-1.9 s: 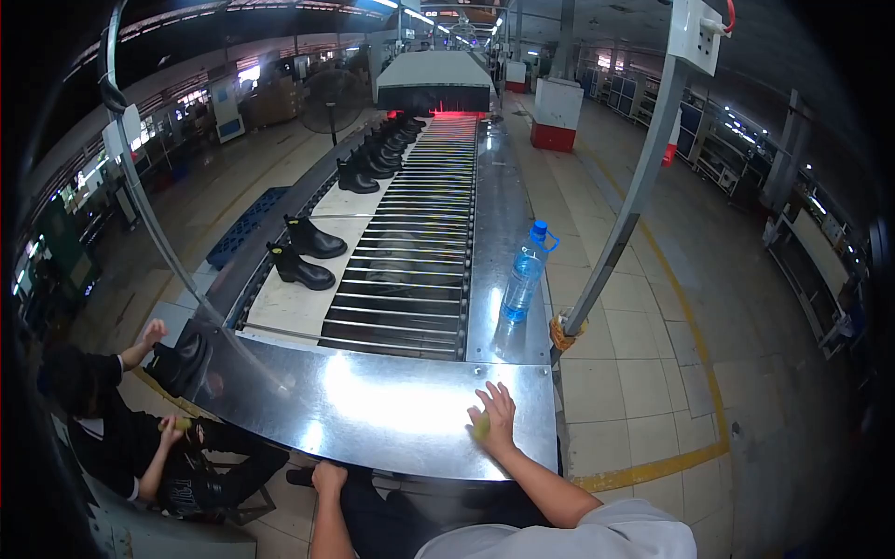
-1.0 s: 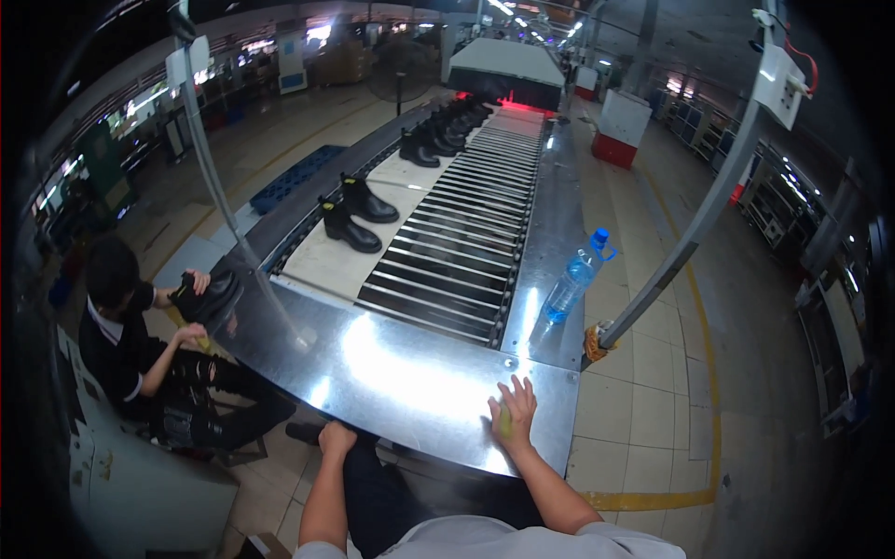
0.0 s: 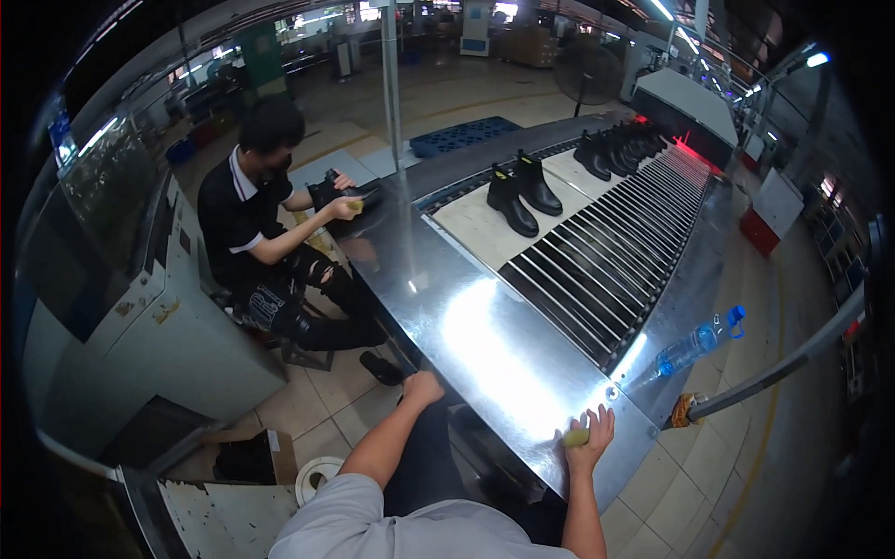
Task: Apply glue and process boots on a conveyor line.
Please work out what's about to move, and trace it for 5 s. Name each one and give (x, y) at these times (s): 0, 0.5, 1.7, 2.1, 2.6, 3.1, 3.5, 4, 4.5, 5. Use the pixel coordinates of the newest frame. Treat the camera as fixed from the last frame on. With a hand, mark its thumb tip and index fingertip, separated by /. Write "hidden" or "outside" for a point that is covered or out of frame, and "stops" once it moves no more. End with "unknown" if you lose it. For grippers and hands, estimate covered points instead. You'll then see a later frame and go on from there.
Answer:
left hand: (435, 386)/(433, 382) (437, 389)/(431, 386) (434, 390)/(429, 388) (432, 386)/(425, 385) (426, 385)/(419, 383) (424, 380)/(414, 377) (416, 377)/(414, 374) stops
right hand: (579, 422)/(590, 415) (592, 423)/(599, 414) (588, 426)/(596, 415) (571, 424)/(581, 413) (570, 423)/(589, 409) (567, 423)/(587, 410) (570, 418)/(589, 411) (565, 416)/(583, 409) (563, 414)/(580, 406) (569, 418)/(588, 410)

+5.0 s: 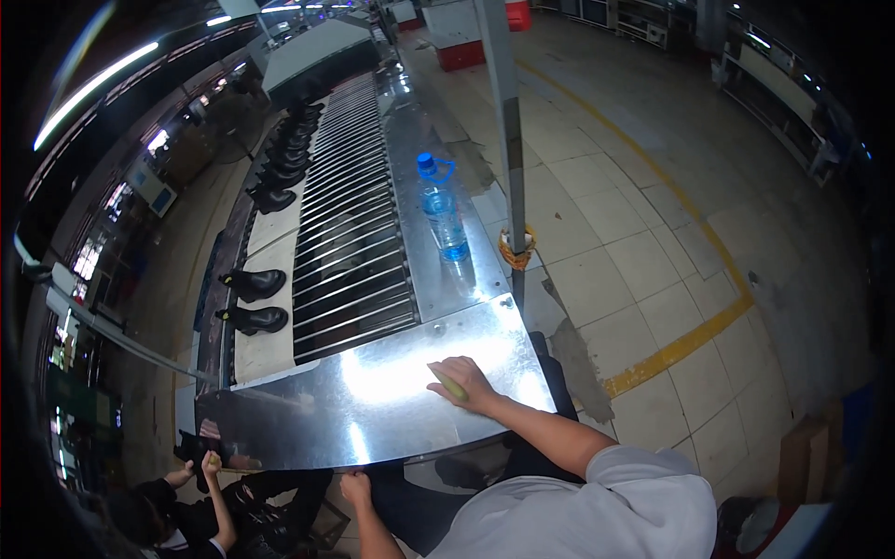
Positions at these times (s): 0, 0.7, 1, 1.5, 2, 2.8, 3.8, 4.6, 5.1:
left hand: (357, 473)/(359, 468) (357, 472)/(360, 468) (356, 472)/(359, 469) (357, 471)/(359, 468) (357, 470)/(359, 466) (357, 471)/(359, 466) (284, 447)/(283, 440) (253, 318)/(238, 336) (254, 332)/(265, 330)

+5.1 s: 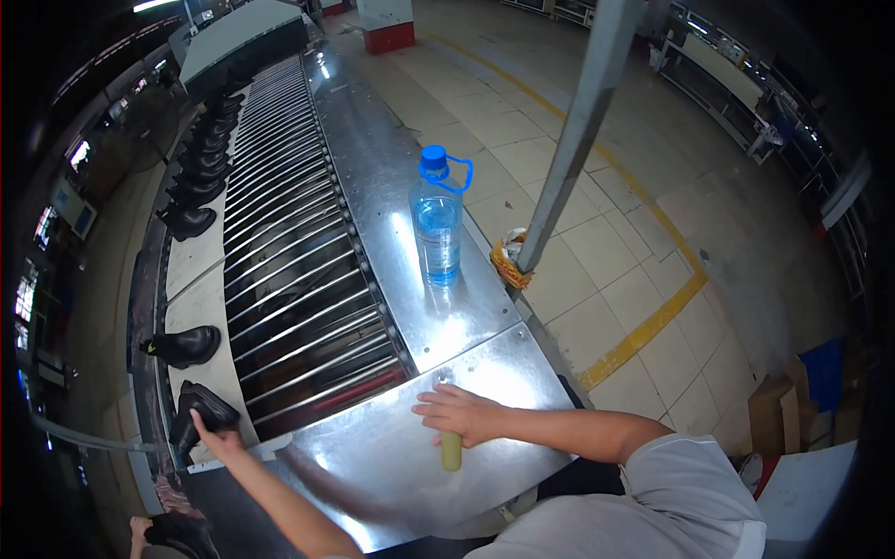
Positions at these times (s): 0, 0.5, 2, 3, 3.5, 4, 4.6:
yellow-green stick tool: (450, 439) (445, 420) (418, 453) (436, 444) (467, 547) (458, 521) (354, 395)
black ankle boot: (203, 415) (409, 504) (409, 504) (415, 503) (409, 493) (406, 502) (401, 505)
left hand: (191, 410)/(202, 400) (403, 500)/(389, 483) (411, 495)/(410, 487) (407, 499)/(404, 487) (408, 496)/(406, 484) (404, 498)/(402, 486) (410, 502)/(407, 491)
right hand: (437, 445)/(430, 424) (431, 423)/(426, 408) (392, 456)/(405, 462) (407, 435)/(406, 435) (442, 553)/(443, 546) (436, 541)/(423, 523) (326, 398)/(333, 395)

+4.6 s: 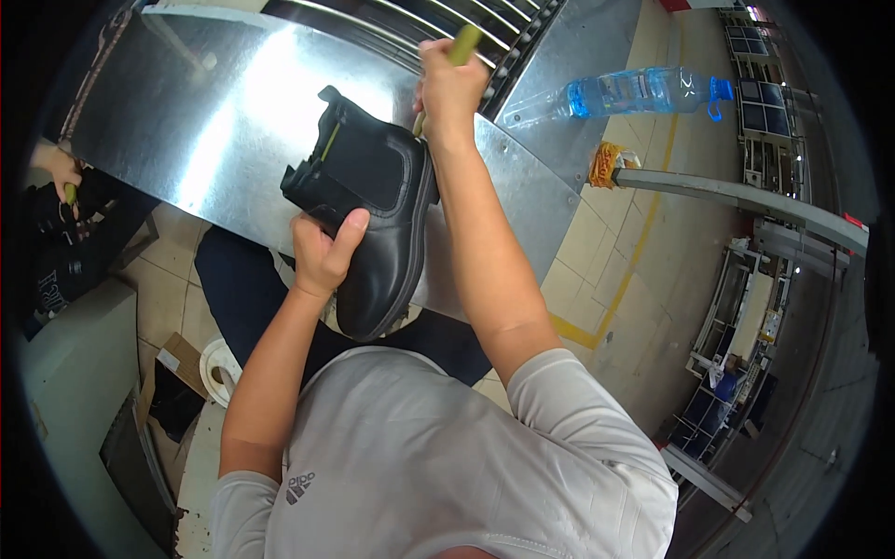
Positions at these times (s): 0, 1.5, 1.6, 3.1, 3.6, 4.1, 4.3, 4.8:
yellow-green stick tool: (447, 73) (373, 170) (361, 168) (371, 205) (507, 235) (475, 220) (445, 201) (358, 142)
black ankle boot: (371, 203) (268, 280) (272, 270) (279, 294) (380, 281) (377, 279) (375, 283) (374, 264)
left hand: (362, 212)/(362, 200) (282, 305)/(254, 263) (279, 300)/(250, 259) (268, 310)/(245, 277) (361, 302)/(369, 278) (383, 311)/(376, 274) (387, 314)/(379, 276) (390, 315)/(399, 277)
right hand: (425, 44)/(430, 50) (355, 154)/(345, 178) (348, 152)/(343, 175) (342, 190)/(344, 200) (479, 221)/(469, 228) (435, 215)/(436, 219) (398, 202)/(405, 206) (315, 140)/(325, 142)

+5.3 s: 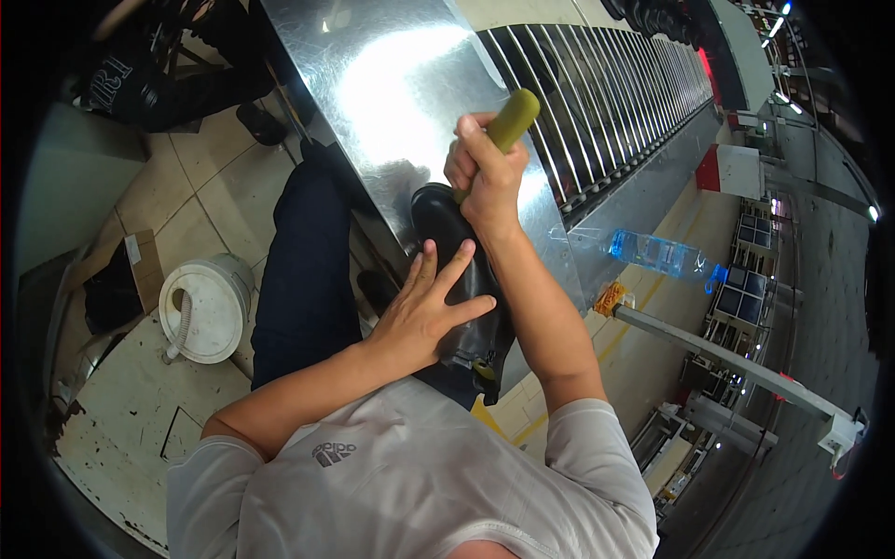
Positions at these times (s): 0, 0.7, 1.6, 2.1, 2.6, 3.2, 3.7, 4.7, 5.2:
yellow-green stick tool: (495, 143) (548, 233) (544, 172) (519, 261) (541, 265) (563, 208) (550, 158) (581, 254) (545, 342)
black ankle boot: (464, 286) (465, 284) (466, 283) (470, 265) (436, 282) (447, 285) (455, 283) (457, 288) (495, 305)
left hand: (454, 336)/(490, 304) (448, 335)/(486, 301) (428, 334)/(487, 310) (451, 199)/(462, 180) (489, 165)/(488, 194) (486, 172)/(489, 200) (491, 177)/(494, 197) (498, 169)/(497, 198) (558, 257)/(554, 239)
right hand: (469, 120)/(466, 130) (542, 198)/(529, 209) (560, 137)/(539, 149) (505, 245)/(507, 249) (543, 236)/(542, 216) (575, 174)/(564, 171) (535, 129)/(535, 135) (599, 231)/(586, 233) (545, 321)/(539, 322)

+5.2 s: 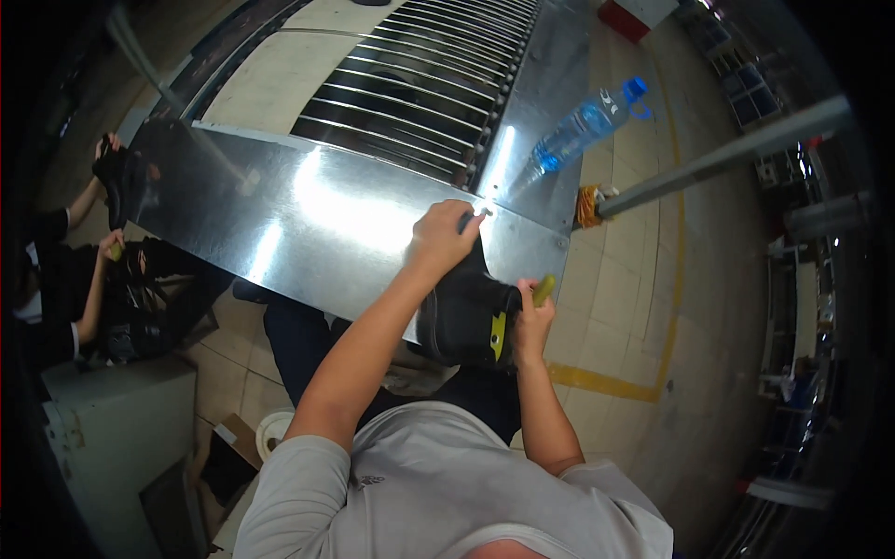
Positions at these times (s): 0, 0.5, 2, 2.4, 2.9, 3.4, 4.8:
yellow-green stick tool: (538, 298) (513, 305) (510, 295) (509, 272) (503, 242) (468, 219) (481, 264)
black ankle boot: (461, 300) (447, 276) (396, 291) (399, 287) (398, 281) (392, 296) (391, 281)
left hand: (479, 221)/(467, 210) (437, 339)/(414, 288) (464, 324)/(462, 278) (471, 318)/(463, 288) (471, 314)/(462, 296) (469, 316)/(466, 303) (474, 277)/(462, 271)
right hand: (522, 281)/(522, 285) (504, 285)/(502, 285) (521, 262)/(514, 267) (509, 239)/(505, 246) (496, 214)/(489, 219) (451, 217)/(451, 216) outside

